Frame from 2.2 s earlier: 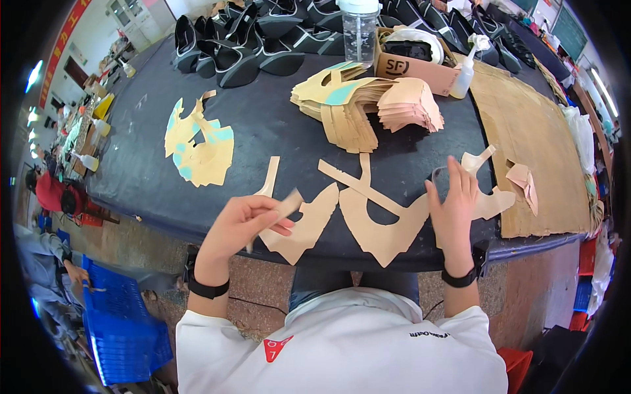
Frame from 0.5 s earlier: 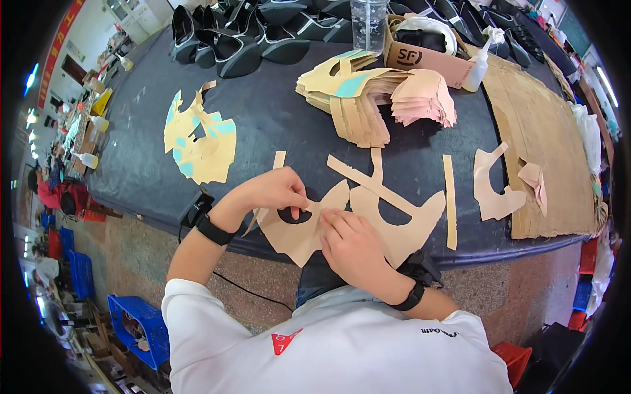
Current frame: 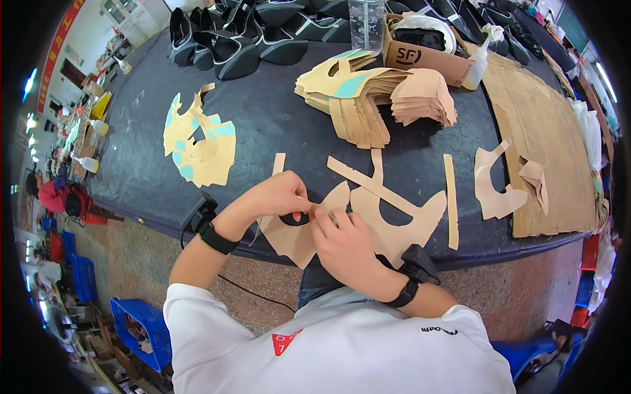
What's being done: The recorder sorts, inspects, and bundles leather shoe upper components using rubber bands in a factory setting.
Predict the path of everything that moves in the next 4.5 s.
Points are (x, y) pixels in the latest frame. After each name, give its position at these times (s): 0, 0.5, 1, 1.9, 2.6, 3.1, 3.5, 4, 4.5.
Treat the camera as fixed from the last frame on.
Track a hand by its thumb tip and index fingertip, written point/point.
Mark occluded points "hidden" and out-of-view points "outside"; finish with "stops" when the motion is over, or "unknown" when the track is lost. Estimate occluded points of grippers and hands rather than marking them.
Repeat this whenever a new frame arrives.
narrow beige leather strip: (310, 207) (270, 201) (336, 214) stops
narrow beige leather strip: (452, 201) (452, 201) (448, 180) (449, 163) (474, 188) (470, 182) (479, 178) (459, 206) (459, 208)
beige U-shaped shoe upper: (495, 202) (495, 202) (495, 202) (493, 193) (497, 201) (497, 176) (454, 222) (448, 235) (446, 235)
left hand: (309, 208)/(301, 211) (191, 150)/(185, 157) (390, 203)/(377, 197) (456, 162)/(459, 167) (479, 190)/(474, 190) (474, 185)/(469, 185) (482, 176)/(479, 172) (458, 202)/(453, 202) (456, 206)/(450, 207)
right hand: (323, 238)/(319, 215) (318, 234)/(314, 214) (434, 203)/(441, 192) (472, 197)/(479, 199) (473, 203)/(480, 192) (486, 181)/(488, 180) (442, 225)/(447, 216) (468, 229)/(472, 223) (467, 231)/(472, 220)

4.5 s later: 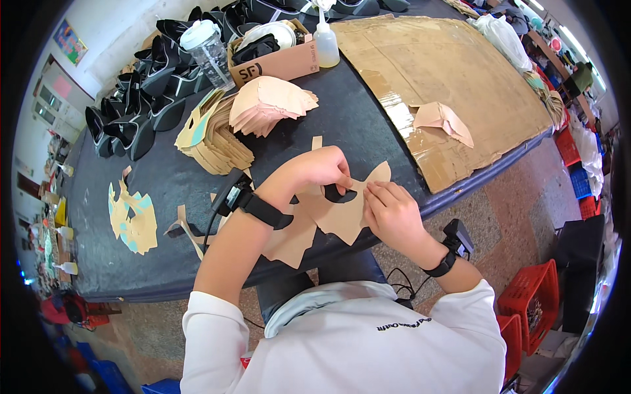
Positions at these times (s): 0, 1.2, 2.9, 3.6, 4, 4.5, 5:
narrow beige leather strip: (355, 185) (370, 137) (314, 223) (320, 238) (313, 182) (313, 182) (316, 208)
beige U-shaped shoe upper: (343, 218) (397, 157) (296, 254) (296, 260) (291, 245) (293, 245) (289, 238)
pink leather heel piece: (443, 119) (443, 119) (370, 164) (379, 170) stops
left hand: (348, 185)/(344, 188) (315, 167)/(311, 160) (304, 172)/(297, 169) (341, 198)/(338, 198) (347, 197)/(342, 198) (346, 197)/(341, 198) (317, 268)/(334, 248)
right hand: (371, 204)/(370, 191) (434, 129)/(425, 114) (379, 191)/(375, 183) (378, 205)/(370, 194) (379, 207)/(368, 192) (374, 209)/(365, 190) (383, 206)/(369, 189)

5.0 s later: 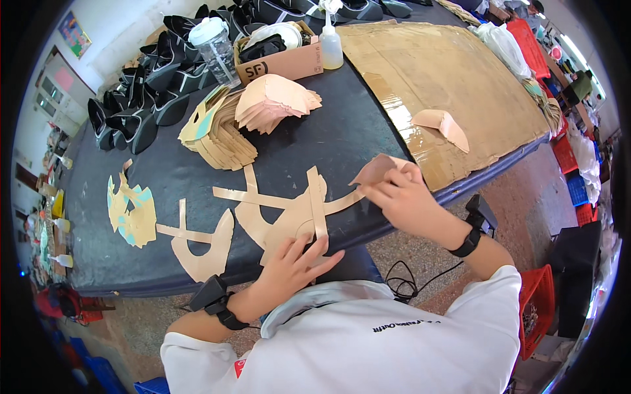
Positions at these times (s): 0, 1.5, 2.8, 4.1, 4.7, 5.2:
beige shoe upper with cross strap: (258, 227) (258, 227) (258, 227) (258, 227) (258, 227) (272, 241)
beige U-shaped shoe upper: (291, 231) (219, 129) (193, 128) stops
pink leather heel piece: (382, 169) (269, 94) (276, 95) stops
pink leather heel piece: (443, 125) (443, 125) hidden (381, 125) (369, 151) (394, 123)
left hand: (317, 264)/(335, 244) (213, 106)/(212, 98) outside (266, 180)/(258, 179) (273, 176)/(275, 176) (272, 175)/(276, 175)
right hand: (383, 204)/(369, 187) (264, 80)/(264, 73) (428, 121)/(426, 109) (414, 101)/(412, 101) (376, 135)/(381, 140) (403, 117)/(401, 113)

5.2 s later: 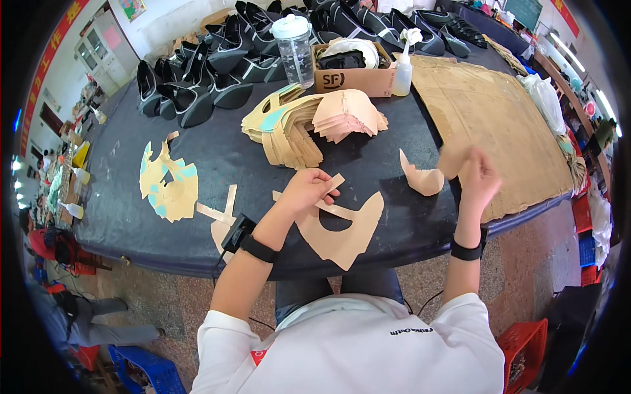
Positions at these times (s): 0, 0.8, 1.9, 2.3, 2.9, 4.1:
beige shoe upper with cross strap: (342, 244) (342, 245) (348, 240) (322, 218) (238, 131) (267, 119)
pink leather heel piece: (454, 160) (361, 163) (363, 164) (377, 154) (352, 133) (348, 107)
left hand: (332, 182)/(334, 183) (342, 188)/(339, 193) (365, 223)/(356, 209) (357, 222)/(356, 215) (242, 96)/(254, 87) (281, 146)/(281, 152)
right hand: (461, 156)/(459, 152) (373, 200)/(366, 189) (372, 201)/(365, 189) (379, 169)/(372, 156) (372, 132)/(356, 118) (378, 94)/(379, 91)

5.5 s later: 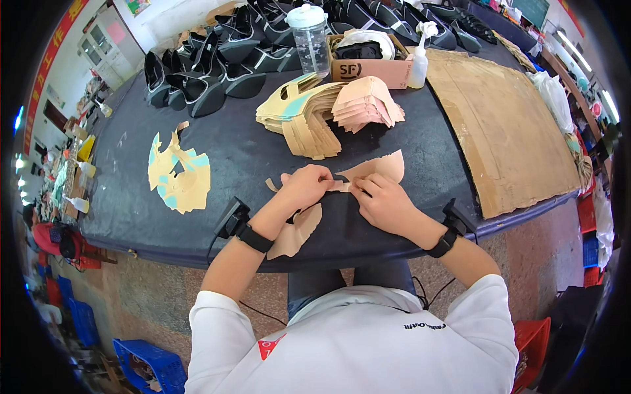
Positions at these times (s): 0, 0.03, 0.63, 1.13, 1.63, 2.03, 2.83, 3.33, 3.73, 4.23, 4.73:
narrow beige leather strip: (273, 186) (274, 186) (272, 185) (271, 184) (276, 189) (272, 186) (272, 186) (284, 149) (295, 110) hidden hidden
beige U-shaped shoe upper: (293, 235) (293, 235) (292, 235) (291, 234) (297, 209) (276, 209) (284, 210) (247, 130) (281, 112) stops
pink leather heel piece: (380, 168) (380, 168) (383, 169) (379, 168) (385, 170) (377, 168) (370, 163) (375, 89) (372, 103) (364, 104) (367, 100)
left hand: (331, 184)/(327, 187) (331, 183)/(327, 187) (330, 186)/(326, 190) (330, 189)/(324, 190) (306, 249)/(315, 226) (337, 221)/(339, 198) (281, 230)/(294, 216) (255, 87)/(260, 90) (284, 82)/(281, 85) (261, 135)/(251, 124) (245, 185)/(212, 173)
right hand: (364, 205)/(356, 189) (363, 205)/(356, 189) (362, 202)/(352, 187) (359, 205)/(347, 194) (363, 197)/(347, 185) (359, 201)/(351, 186) (370, 186)/(364, 177) (385, 71)/(372, 67) (380, 82)/(369, 83) (381, 86)/(378, 78) (340, 211)/(325, 199)

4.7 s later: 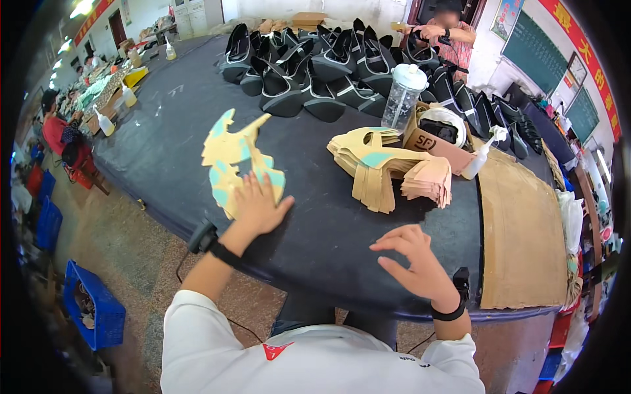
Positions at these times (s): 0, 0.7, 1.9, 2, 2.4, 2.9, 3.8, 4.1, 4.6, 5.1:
pile of yellow and teal shoe uppers: (240, 163) (289, 181) stops
beige curved upper with teal-marked backing: (248, 192) (290, 253) (468, 291) (450, 282) (430, 288) (470, 285) (444, 280) stops
beige curved upper with teal-marked backing: hidden (292, 264) (456, 306) (440, 302) (374, 271) (378, 301) (352, 282) stops
left hand: (290, 200)/(261, 174) (247, 221)/(259, 210) (321, 252)/(326, 242) (352, 267)/(358, 259) (363, 269)/(362, 255) (362, 276)/(361, 262) (343, 256)/(341, 237) (346, 250)/(338, 248) (342, 239)/(346, 230) (333, 240)/(338, 219)
right hand: (384, 264)/(377, 250) (313, 278)/(302, 263) (478, 293)/(482, 279) (466, 290)/(472, 273) (438, 294)/(426, 279) (486, 285)/(483, 274) (457, 305)/(474, 294) (379, 302)/(383, 279) (376, 300)/(375, 286) (367, 305)/(367, 294)

